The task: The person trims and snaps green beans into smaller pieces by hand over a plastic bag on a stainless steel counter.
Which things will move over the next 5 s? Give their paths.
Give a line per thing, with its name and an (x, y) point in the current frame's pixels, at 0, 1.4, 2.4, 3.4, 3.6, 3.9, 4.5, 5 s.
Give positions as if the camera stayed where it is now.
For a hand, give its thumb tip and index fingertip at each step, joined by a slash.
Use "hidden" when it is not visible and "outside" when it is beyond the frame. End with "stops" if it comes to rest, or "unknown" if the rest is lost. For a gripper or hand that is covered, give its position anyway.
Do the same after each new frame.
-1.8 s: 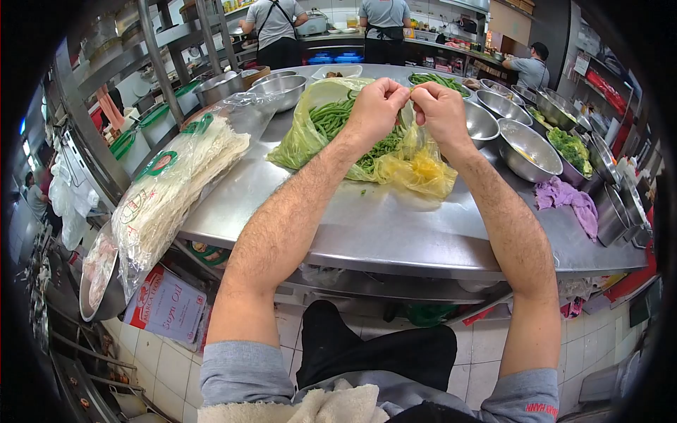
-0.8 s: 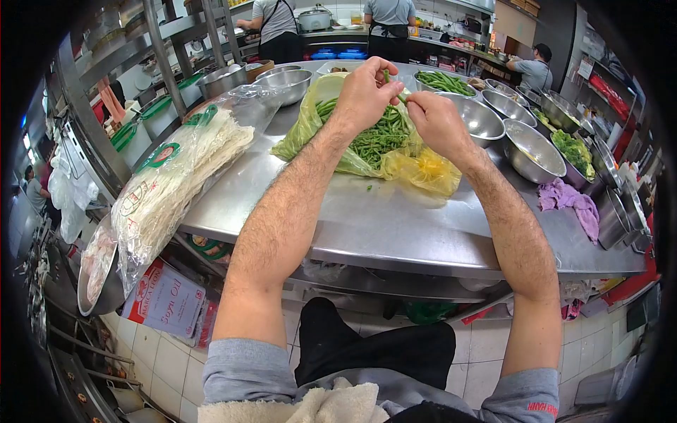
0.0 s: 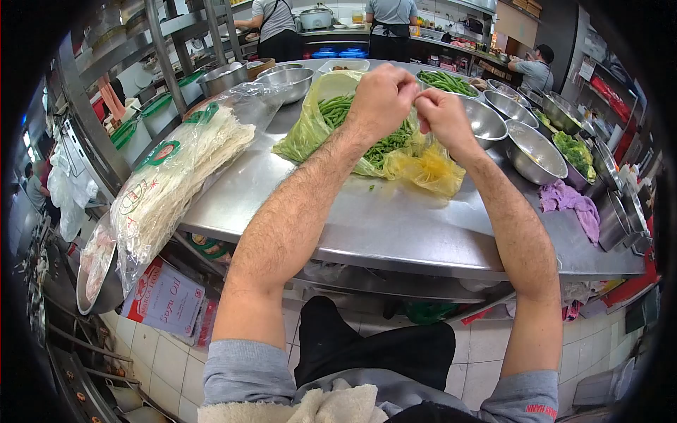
green bean: hidden hidden (357, 105) (388, 100) (393, 106) (396, 100) (399, 107) (399, 109)
left hand: (413, 87)/(413, 86) (339, 121)/(344, 109) (349, 102)/(344, 100) (382, 107)/(378, 101) (395, 114)/(393, 105) (387, 105)/(384, 99) (395, 107)/(392, 101) (393, 106)/(389, 103)
right hand: (417, 104)/(411, 107) (401, 149)/(387, 143) (397, 142)/(390, 130) (413, 102)/(413, 101) (404, 111)/(402, 108) (410, 107)/(409, 106) (408, 111)/(406, 111) (412, 115)/(411, 117)

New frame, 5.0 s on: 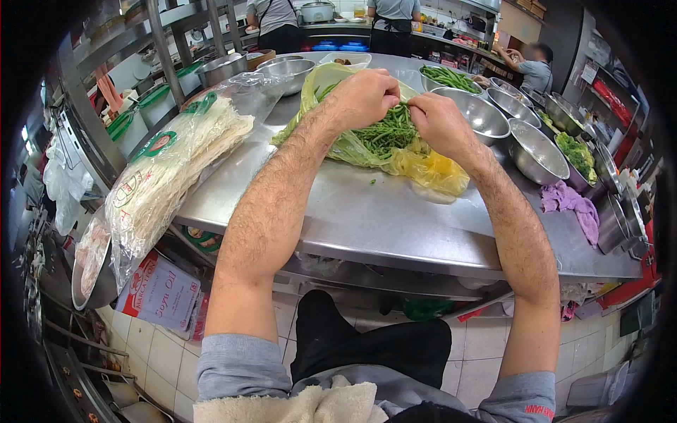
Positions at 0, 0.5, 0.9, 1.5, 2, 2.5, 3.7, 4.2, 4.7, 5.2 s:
green bean: (403, 103) (412, 92) (391, 89) (407, 96) (408, 100) (400, 93) hidden hidden hidden hidden
green bean: hidden hidden hidden hidden hidden hidden hidden (366, 83) (393, 97) (407, 106)
left hand: (396, 99)/(393, 96) (409, 97)/(406, 93) (394, 64)/(386, 64) (407, 101)/(411, 92) (405, 105)/(405, 99) (407, 66)/(399, 66) (340, 112)/(341, 108) (346, 99)/(344, 96) (395, 102)/(395, 95) (403, 112)/(401, 107)
right hand: (416, 109)/(415, 111) (415, 96)/(411, 104) (404, 110)/(399, 107) (415, 103)/(413, 102) (418, 106)/(414, 106) (396, 120)/(394, 118) (418, 110)/(415, 100) (407, 118)/(404, 110) (402, 115)/(398, 99) (415, 110)/(414, 106)

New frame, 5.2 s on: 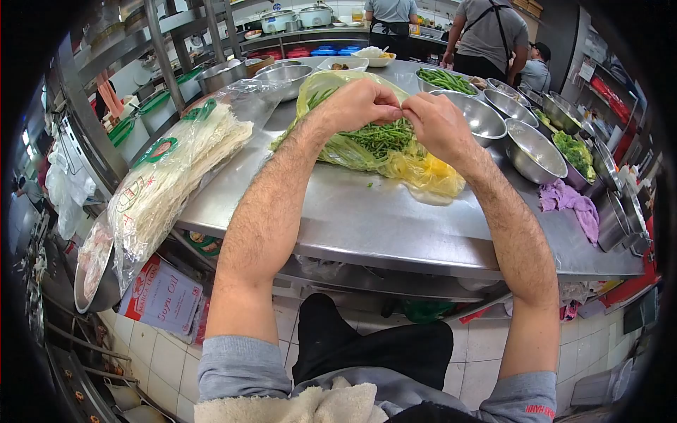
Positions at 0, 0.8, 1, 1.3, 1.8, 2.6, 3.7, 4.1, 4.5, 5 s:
green bean: (402, 109) (410, 92) (388, 94) (389, 86) (406, 101) (387, 95) hidden hidden hidden hidden
green bean: hidden hidden hidden hidden hidden hidden hidden (369, 113) (400, 103) (401, 99)
left hand: (398, 115)/(396, 110) (405, 94)/(402, 89) (395, 71)/(386, 70) (385, 64)/(377, 61) (402, 106)/(404, 98) (397, 71)/(393, 73) (350, 127)/(348, 111) (351, 120)/(352, 111) (389, 109)/(392, 99) (391, 100)/(395, 91)
right hand: (410, 113)/(409, 109) (408, 106)/(406, 109) (401, 116)/(401, 110) (406, 106)/(402, 108) (414, 104)/(413, 106) (398, 128)/(396, 121) (412, 115)/(410, 104) (392, 136)/(388, 125) (412, 113)/(407, 97) (417, 109)/(417, 107)

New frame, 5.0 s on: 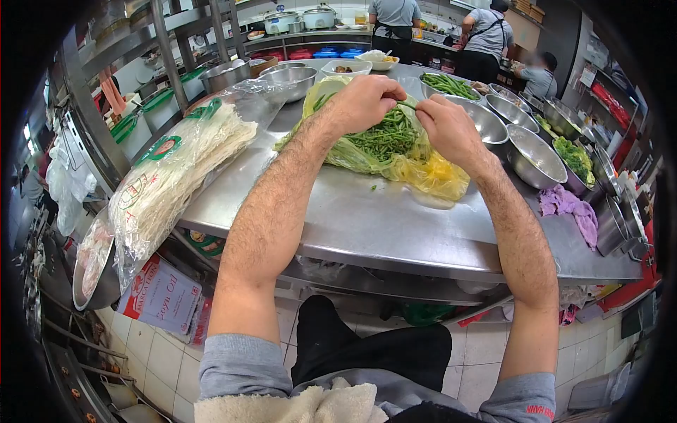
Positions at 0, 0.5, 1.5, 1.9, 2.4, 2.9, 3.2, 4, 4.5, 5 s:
green bean: (406, 104) (419, 107) (379, 89) (392, 81) (416, 108) (417, 113) (423, 103) (470, 80) hidden hidden
left hand: (396, 104)/(400, 95) (416, 112)/(416, 106) (377, 52)/(371, 52) (378, 53)/(370, 51) (410, 111)/(410, 103) (411, 117)/(412, 111) (419, 107)/(416, 102) (372, 123)/(367, 110) (344, 120)/(346, 116) (390, 91)/(385, 86)
right hand: (422, 113)/(421, 112) (422, 110)/(423, 113) (415, 127)/(413, 110) (411, 109)/(406, 112) (420, 112)/(421, 113) (423, 117)/(424, 120) (426, 106)/(419, 115) (483, 89)/(479, 84) (462, 114)/(460, 114) (451, 102)/(449, 96)

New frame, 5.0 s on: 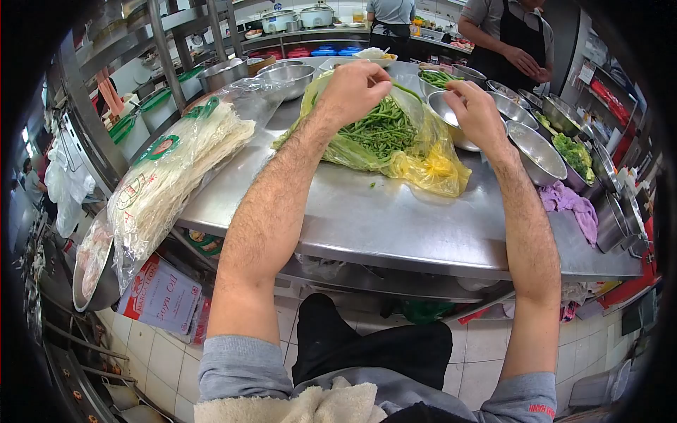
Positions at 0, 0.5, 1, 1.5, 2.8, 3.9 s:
green bean: (402, 88) (412, 71) (409, 93) (411, 114) (398, 98) (409, 113)
left hand: (388, 88)/(383, 82) (390, 68)/(387, 70) (388, 86)/(389, 75) (404, 118)/(406, 112) (397, 72)/(389, 69) (400, 117)/(398, 114)
right hand: (450, 98)/(448, 92) (439, 88)/(445, 80) (433, 103)/(434, 104) (419, 121)/(418, 120) (406, 118)/(404, 125) (418, 120)/(411, 120)

